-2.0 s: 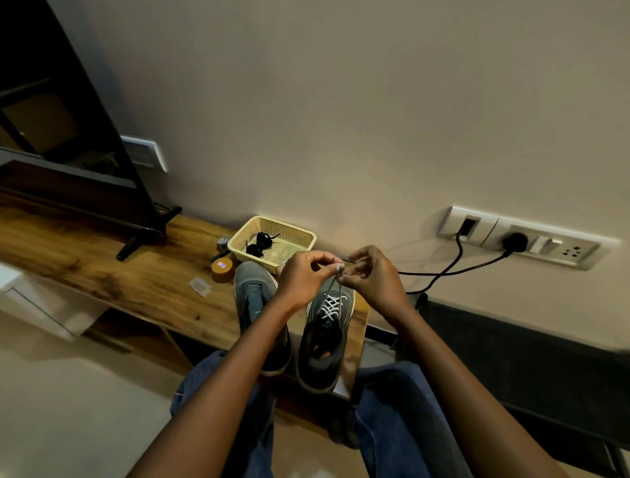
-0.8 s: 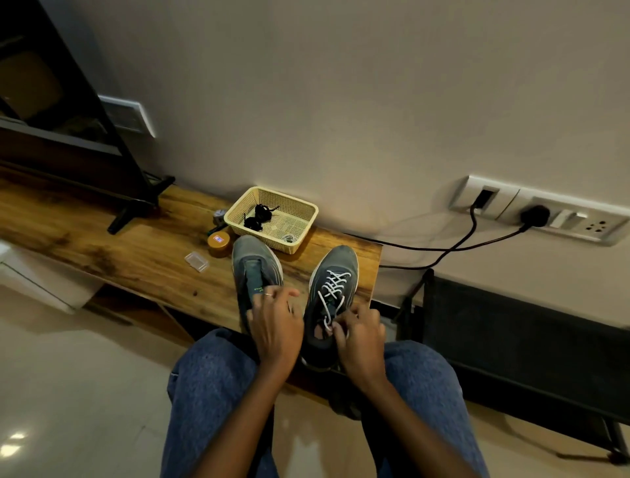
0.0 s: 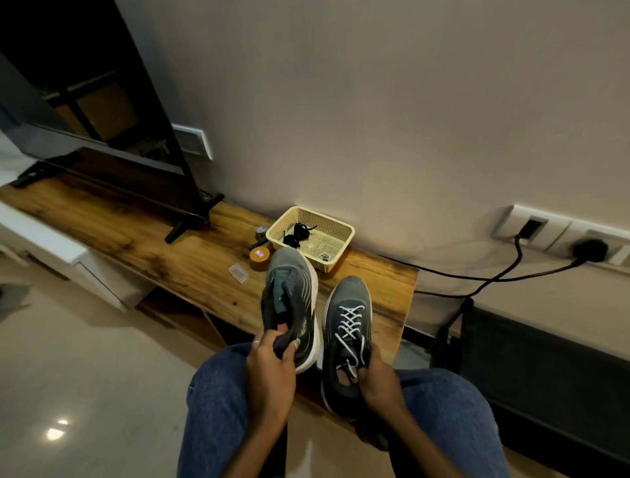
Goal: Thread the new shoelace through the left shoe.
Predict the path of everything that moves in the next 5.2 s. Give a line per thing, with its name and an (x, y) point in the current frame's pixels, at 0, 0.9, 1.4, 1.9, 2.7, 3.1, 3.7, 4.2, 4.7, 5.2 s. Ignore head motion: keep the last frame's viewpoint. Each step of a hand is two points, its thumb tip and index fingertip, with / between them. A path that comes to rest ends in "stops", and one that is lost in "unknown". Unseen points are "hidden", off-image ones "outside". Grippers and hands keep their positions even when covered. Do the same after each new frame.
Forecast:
grey sneaker with white laces: (346, 342) (290, 316) stops
grey sneaker with green tongue logo: (290, 306) (340, 299) (366, 312) (360, 317) stops
loose white shoelace: (325, 256) (325, 256) (325, 256) (322, 256) (338, 242) (370, 243) (362, 267) (344, 249) (342, 254) (357, 261)
criss-crossed white shoelace: (348, 327) (289, 301) stops
left hand: (293, 343)/(287, 330) (347, 338)/(340, 324) (370, 354)/(357, 327) (312, 255)/(315, 246) (338, 253)/(333, 231) (333, 245)/(335, 259) (332, 251)/(336, 245) (341, 254)/(347, 241) (325, 245)/(323, 236) (335, 250)/(325, 226)
right hand: (358, 366)/(366, 339) (398, 296)/(393, 295) (416, 309)/(406, 311) (330, 243)/(328, 243) (344, 241)/(344, 242) (417, 229)/(413, 230) (415, 253)/(417, 244) (338, 266)/(344, 262) (358, 262)/(356, 262) (381, 262)/(379, 258)

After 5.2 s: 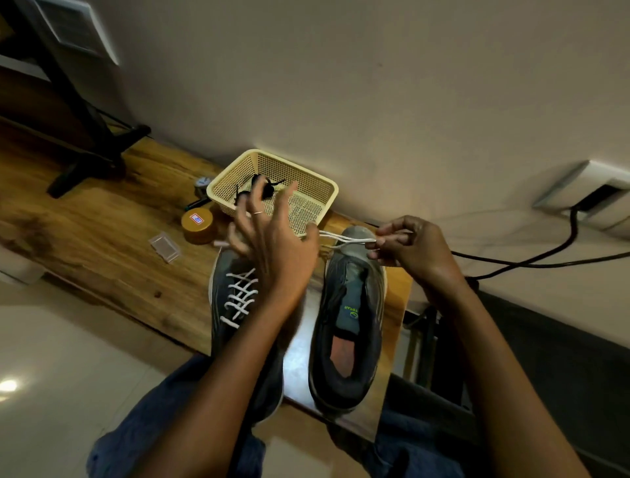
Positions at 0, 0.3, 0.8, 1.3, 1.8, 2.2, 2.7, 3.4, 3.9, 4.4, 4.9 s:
loose white shoelace: (345, 239) (362, 243) (339, 239) (337, 240) (338, 239) (338, 239) (337, 240) (338, 240) (338, 240) (358, 243) (378, 249)
left hand: (310, 220)/(296, 181) (365, 243)/(365, 242) (365, 258)/(360, 257) (365, 267)/(362, 269) (365, 271)/(363, 269) (363, 268)/(362, 270) (369, 271)/(367, 269) (370, 273)/(366, 258) stops
right hand: (380, 241)/(379, 235) (371, 245)/(377, 241) (365, 282)/(366, 281) (379, 282)/(375, 283) (379, 283)/(378, 282) (379, 283)/(375, 282) (376, 286)/(376, 281) (378, 273)/(380, 279) (378, 270)/(377, 277) (403, 259)/(399, 261) (387, 262)/(385, 268)

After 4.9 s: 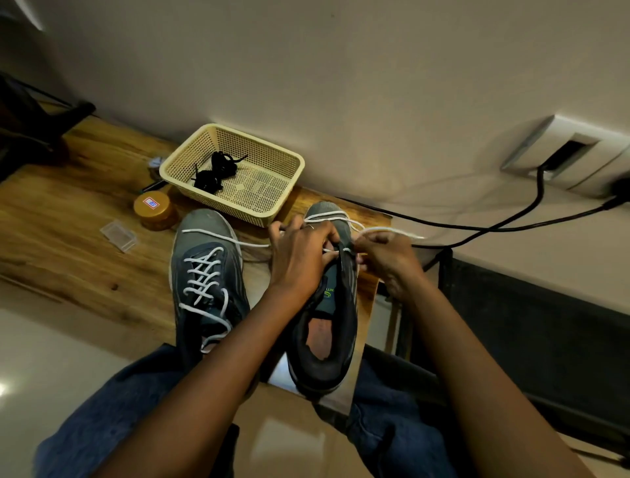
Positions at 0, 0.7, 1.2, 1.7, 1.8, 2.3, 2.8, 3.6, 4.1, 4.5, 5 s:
loose white shoelace: (345, 223) (401, 227) (370, 244) (341, 202) (341, 203) (372, 212) (347, 234) (325, 223) (335, 227) (325, 222) (323, 248)
left hand: (339, 244)/(337, 230) (340, 244)/(337, 232) (339, 234)/(325, 228) (287, 168)/(284, 188) (299, 174)/(295, 196) (303, 194)/(302, 205) (269, 196)/(273, 194) (314, 215)/(315, 190) (313, 213)/(310, 193) (313, 208)/(304, 206) (321, 253)/(301, 249)
right hand: (355, 235)/(354, 241) (489, 197)/(484, 200) (395, 225)/(389, 214) (363, 214)/(364, 220) (340, 220)/(348, 198) (407, 207)/(399, 216) (384, 234)/(399, 219) (330, 218)/(323, 206) (350, 226)/(344, 213) (323, 224)/(321, 221) (323, 249)/(323, 249)

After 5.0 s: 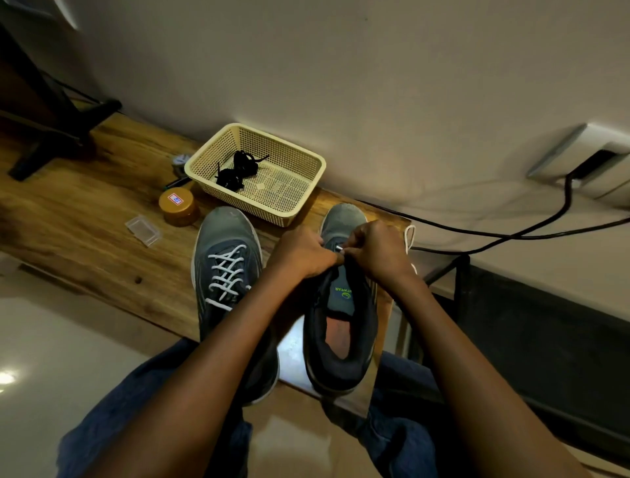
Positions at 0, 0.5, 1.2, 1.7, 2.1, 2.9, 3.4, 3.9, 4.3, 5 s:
loose white shoelace: (344, 249) (407, 251) (405, 262) (404, 263) (405, 263) (404, 266) (406, 266) (349, 246) (351, 241) (351, 240)
left hand: (343, 255)/(322, 250) (345, 254)/(323, 243) (317, 244)/(325, 245) (317, 250)/(327, 244) (320, 249)/(329, 244) (324, 247)/(333, 247) (328, 235)/(328, 242) (326, 226)/(334, 225) (325, 202)/(331, 194) (320, 223)/(324, 232)
right hand: (343, 250)/(343, 251) (343, 246)/(342, 248) (348, 247)/(338, 252) (346, 245)/(339, 253) (343, 252)/(335, 253) (342, 253)/(353, 234) (347, 248)/(344, 237) (372, 237)/(359, 233) (370, 233)/(366, 231) (360, 248)/(350, 225)

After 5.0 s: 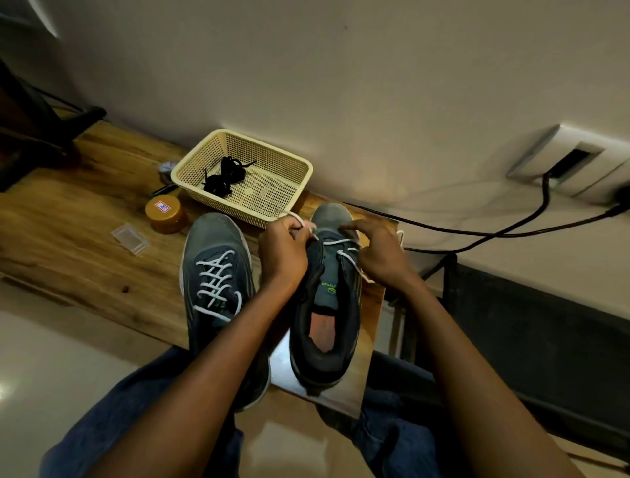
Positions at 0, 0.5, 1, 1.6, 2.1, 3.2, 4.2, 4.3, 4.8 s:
grey sneaker with green tongue logo: (327, 297) (326, 296) (326, 296) (326, 295) (325, 295) (327, 295) (337, 314) (337, 314) (356, 388)
loose white shoelace: (339, 242) (337, 243) (336, 244) (326, 244) (326, 243) (316, 233) (326, 233) (329, 230) (335, 169)
left hand: (307, 227)/(312, 235) (298, 216)/(305, 217) (314, 222)/(311, 228) (309, 222)/(308, 227) (310, 217)/(312, 224) (302, 203)/(308, 209) (273, 61)/(297, 62) (275, 12)/(306, 18) outside
right hand: (348, 251)/(338, 228) (361, 246)/(345, 225) (356, 246)/(343, 226) (347, 247)/(342, 227) (354, 246)/(343, 225) (363, 250)/(352, 233) (469, 210)/(469, 238) (486, 194)/(478, 220) (541, 118)/(541, 140)

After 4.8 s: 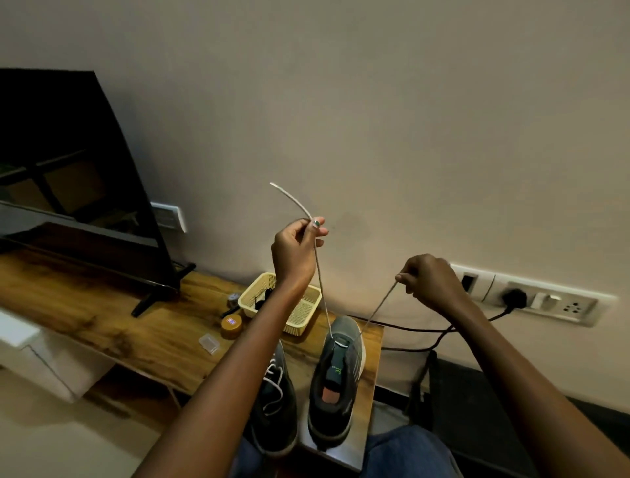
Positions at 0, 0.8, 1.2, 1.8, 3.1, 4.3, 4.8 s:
grey sneaker with green tongue logo: (337, 382) (357, 393) (351, 396) (340, 390) (340, 376) (340, 376) (335, 366)
loose white shoelace: (323, 296) (388, 310) (383, 303) (363, 284) (352, 262) (355, 249) (350, 246)
left hand: (313, 221)/(321, 217) (390, 266)/(392, 270) (387, 261)/(388, 270) (369, 239)/(373, 243) (360, 212)/(367, 213) (365, 202)/(371, 203) (362, 195)/(367, 198)
right hand: (396, 274)/(400, 281) (391, 253)/(387, 251) (383, 346)/(380, 349) (328, 369)/(349, 363) (375, 236)/(372, 232) (378, 194)/(371, 195) (325, 355)/(328, 343)

